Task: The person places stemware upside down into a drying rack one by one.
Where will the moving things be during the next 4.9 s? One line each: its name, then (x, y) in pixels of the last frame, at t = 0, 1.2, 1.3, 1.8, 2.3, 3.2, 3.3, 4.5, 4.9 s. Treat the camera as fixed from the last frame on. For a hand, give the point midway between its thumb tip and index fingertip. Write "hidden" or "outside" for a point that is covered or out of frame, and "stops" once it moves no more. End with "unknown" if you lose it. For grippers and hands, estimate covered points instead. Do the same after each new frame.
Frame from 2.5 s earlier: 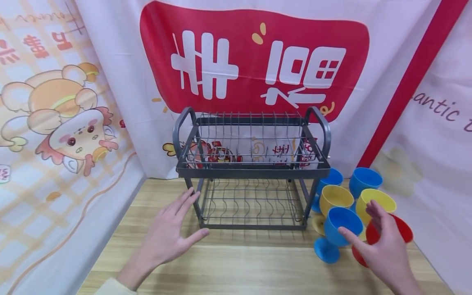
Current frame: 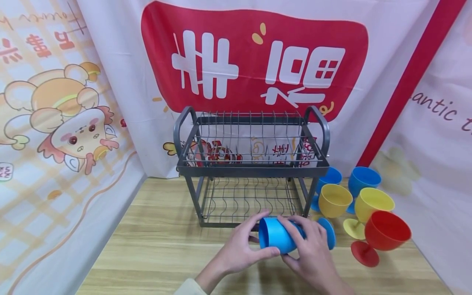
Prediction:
blue plastic goblet: (286, 234) (286, 226) (285, 224) (291, 226) (297, 232) (307, 235) (315, 233) (383, 151) (353, 111)
left hand: (271, 227) (264, 224) (263, 223) (268, 226) (274, 231) (275, 231) (264, 225) (178, 143) (182, 143)
right hand: (274, 237) (286, 232) (291, 230) (298, 222) (295, 226) (306, 229) (313, 226) (379, 149) (350, 106)

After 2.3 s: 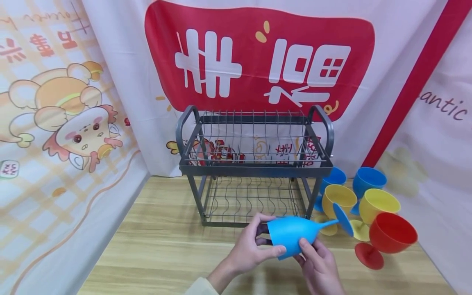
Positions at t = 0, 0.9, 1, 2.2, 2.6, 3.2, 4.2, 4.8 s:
blue plastic goblet: (299, 233) (310, 236) (319, 234) (389, 151) (358, 110) (299, 101) (290, 120) (289, 122)
left hand: (277, 231) (277, 232) (266, 226) (181, 142) stops
right hand: (298, 227) (309, 230) (316, 227) (385, 149) (355, 105) (294, 98) (286, 117) (287, 117)

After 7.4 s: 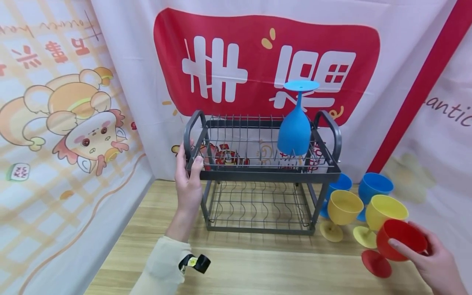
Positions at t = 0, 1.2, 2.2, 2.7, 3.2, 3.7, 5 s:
red plastic goblet: (396, 243) (392, 241) (346, 234) (312, 230) (296, 232) (291, 234) (302, 235)
left hand: (191, 147) (190, 147) (190, 162) (231, 207) (277, 226) (280, 231) (285, 233)
right hand: (399, 229) (386, 237) (337, 233) (306, 232) (291, 233) (285, 237) (300, 232)

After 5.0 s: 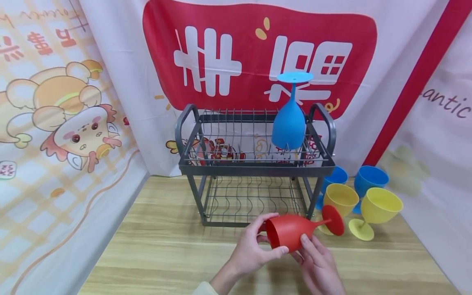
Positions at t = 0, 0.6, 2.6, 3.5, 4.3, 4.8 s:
red plastic goblet: (297, 230) (304, 234) (391, 144) (296, 109) (262, 115) (255, 118)
left hand: (280, 228) (269, 223) (184, 144) stops
right hand: (296, 227) (300, 227) (387, 139) (288, 104) (254, 115) (249, 118)

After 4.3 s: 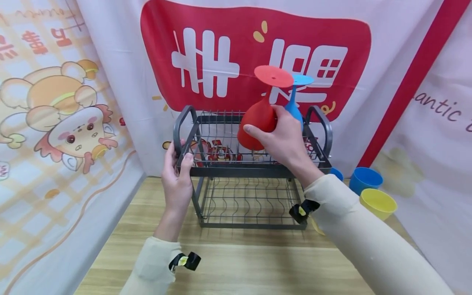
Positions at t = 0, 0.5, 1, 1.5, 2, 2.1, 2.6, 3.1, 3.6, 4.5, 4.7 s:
red plastic goblet: (260, 117) (253, 120) (252, 125) stops
right hand: (252, 117) (247, 120) (246, 126) (246, 126) (248, 129) (248, 129) (258, 124) (315, 125) (369, 155) (362, 191) (363, 191)

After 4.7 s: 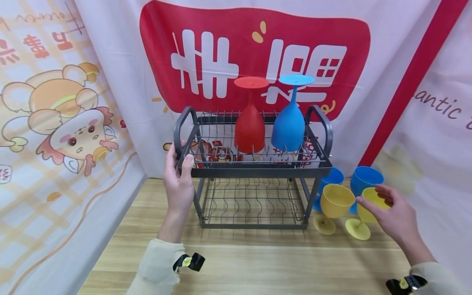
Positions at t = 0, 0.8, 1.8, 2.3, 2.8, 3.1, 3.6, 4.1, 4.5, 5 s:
golden yellow plastic goblet: (335, 205) (335, 205) (329, 204) (342, 204) (342, 206) (329, 207) (304, 210) (285, 218) (277, 222) (277, 219)
left hand: (182, 147) (183, 147) (182, 146) (182, 146) (180, 148) (184, 163) (211, 196) (258, 218) (264, 222) (261, 217)
right hand: (363, 190) (341, 189) (325, 201) (337, 200) (338, 203) (323, 205) (298, 210) (279, 219) (270, 224) (276, 220)

